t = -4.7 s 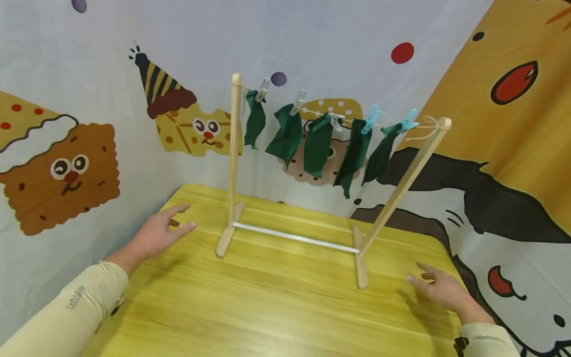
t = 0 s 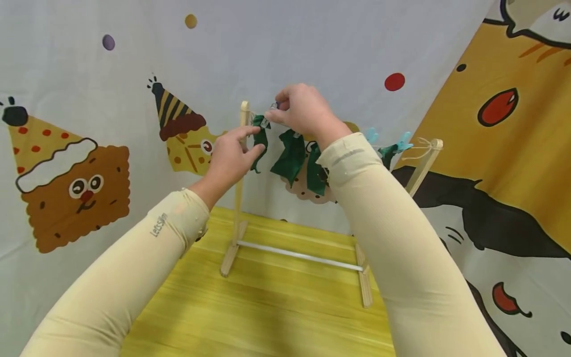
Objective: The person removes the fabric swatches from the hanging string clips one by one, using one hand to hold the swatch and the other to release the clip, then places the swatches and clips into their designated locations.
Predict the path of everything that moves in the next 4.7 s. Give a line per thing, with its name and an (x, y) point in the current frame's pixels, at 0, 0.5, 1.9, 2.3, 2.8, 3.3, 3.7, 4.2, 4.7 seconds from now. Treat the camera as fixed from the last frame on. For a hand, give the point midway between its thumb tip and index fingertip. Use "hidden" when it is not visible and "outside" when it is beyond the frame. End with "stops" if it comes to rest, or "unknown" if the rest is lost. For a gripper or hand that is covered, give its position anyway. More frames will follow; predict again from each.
small green fabric swatch: (260, 142) (258, 143) (254, 157) (235, 180) (220, 212) (210, 249) (227, 273) (243, 293) (240, 294)
gray clothespin: (269, 114) (267, 118) (303, 83) (389, 145) (439, 221) (423, 263) (413, 274) (403, 285) (395, 289)
left hand: (263, 136) (264, 138) (255, 140) (237, 164) (223, 201) (215, 238) (234, 261) (240, 283) (239, 291)
right hand: (272, 106) (267, 107) (307, 77) (398, 145) (448, 230) (433, 271) (424, 281) (412, 291) (405, 296)

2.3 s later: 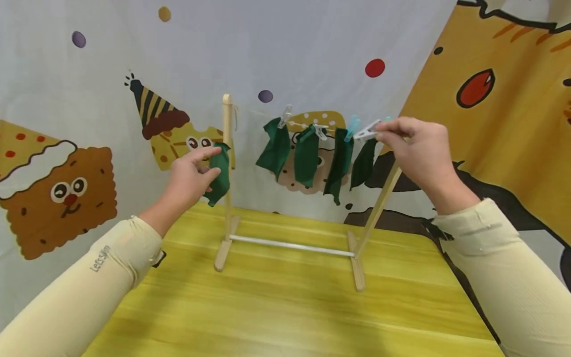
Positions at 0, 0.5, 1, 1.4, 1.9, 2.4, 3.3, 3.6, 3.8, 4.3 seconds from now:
small green fabric swatch: (219, 175) (207, 208) (200, 245) (218, 267) (236, 285) (232, 287) (232, 292) stops
gray clothespin: (368, 131) (422, 204) (409, 246) (400, 257) (391, 268) (384, 273) stops
left hand: (221, 159) (210, 197) (205, 235) (225, 256) (232, 277) (232, 285) (218, 231) (219, 188) (228, 170) (280, 147)
right hand: (378, 131) (431, 212) (419, 253) (412, 263) (401, 274) (394, 279) (421, 241) (445, 212) (457, 193) (431, 122)

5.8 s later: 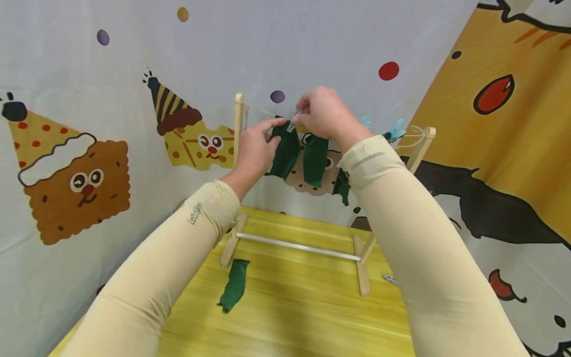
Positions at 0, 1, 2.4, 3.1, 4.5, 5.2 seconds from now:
wide dark green fabric swatch: (285, 151) (274, 160) (277, 288) (272, 291) (267, 286) (268, 287)
gray clothespin: (294, 120) (302, 108) (409, 264) (392, 286) (392, 279) (393, 280)
left hand: (285, 126) (282, 138) (275, 259) (265, 293) (259, 288) (260, 281)
right hand: (297, 113) (306, 102) (417, 268) (403, 293) (402, 288) (402, 287)

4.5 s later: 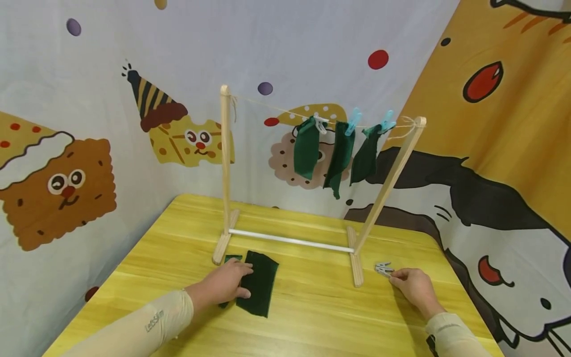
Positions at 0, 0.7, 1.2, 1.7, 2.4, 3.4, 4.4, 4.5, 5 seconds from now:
left hand: (251, 285) (252, 278) (245, 244) (256, 197) (304, 156) (308, 140) (312, 138) (312, 136) (305, 133)
right hand: (395, 280) (395, 279) (406, 267) (436, 226) (468, 144) (329, 121) (324, 120) stops

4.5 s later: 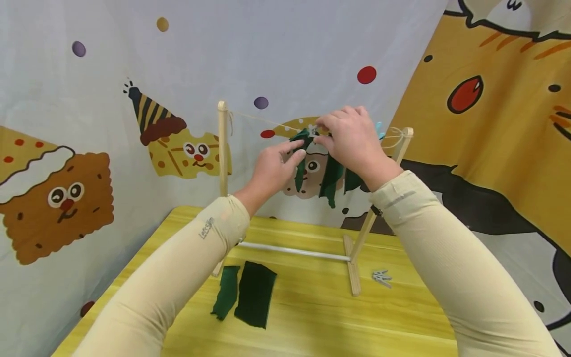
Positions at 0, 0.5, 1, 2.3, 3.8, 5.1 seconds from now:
long green fabric swatch: (301, 159) (297, 162) (289, 175) (273, 196) (296, 307) (291, 307)
gray clothespin: (313, 131) (313, 131) (316, 127) (413, 139) (387, 280) (381, 286)
left hand: (306, 146) (299, 143) (295, 151) (280, 178) (291, 299) (286, 303)
right hand: (318, 131) (319, 129) (323, 124) (426, 144) (397, 287) (392, 275)

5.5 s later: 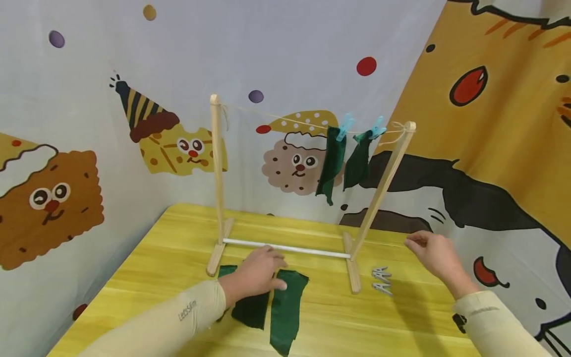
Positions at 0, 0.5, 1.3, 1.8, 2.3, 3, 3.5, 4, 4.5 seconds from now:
narrow dark green fabric swatch: (332, 164) (332, 164) (333, 165) (331, 165) (324, 172) (299, 192) (284, 212) (306, 247) (308, 312)
light blue clothespin: (345, 127) (345, 127) (345, 127) (343, 130) (343, 119) (392, 99) (447, 180) (427, 237) (423, 252)
left hand: (289, 277) (331, 162) (339, 136) (335, 137) (330, 140) (305, 167) (293, 190) (320, 237) (320, 281)
right hand: (410, 242) (447, 169) (353, 112) (349, 122) (354, 109) (406, 101) (458, 188) (441, 245) (434, 258)

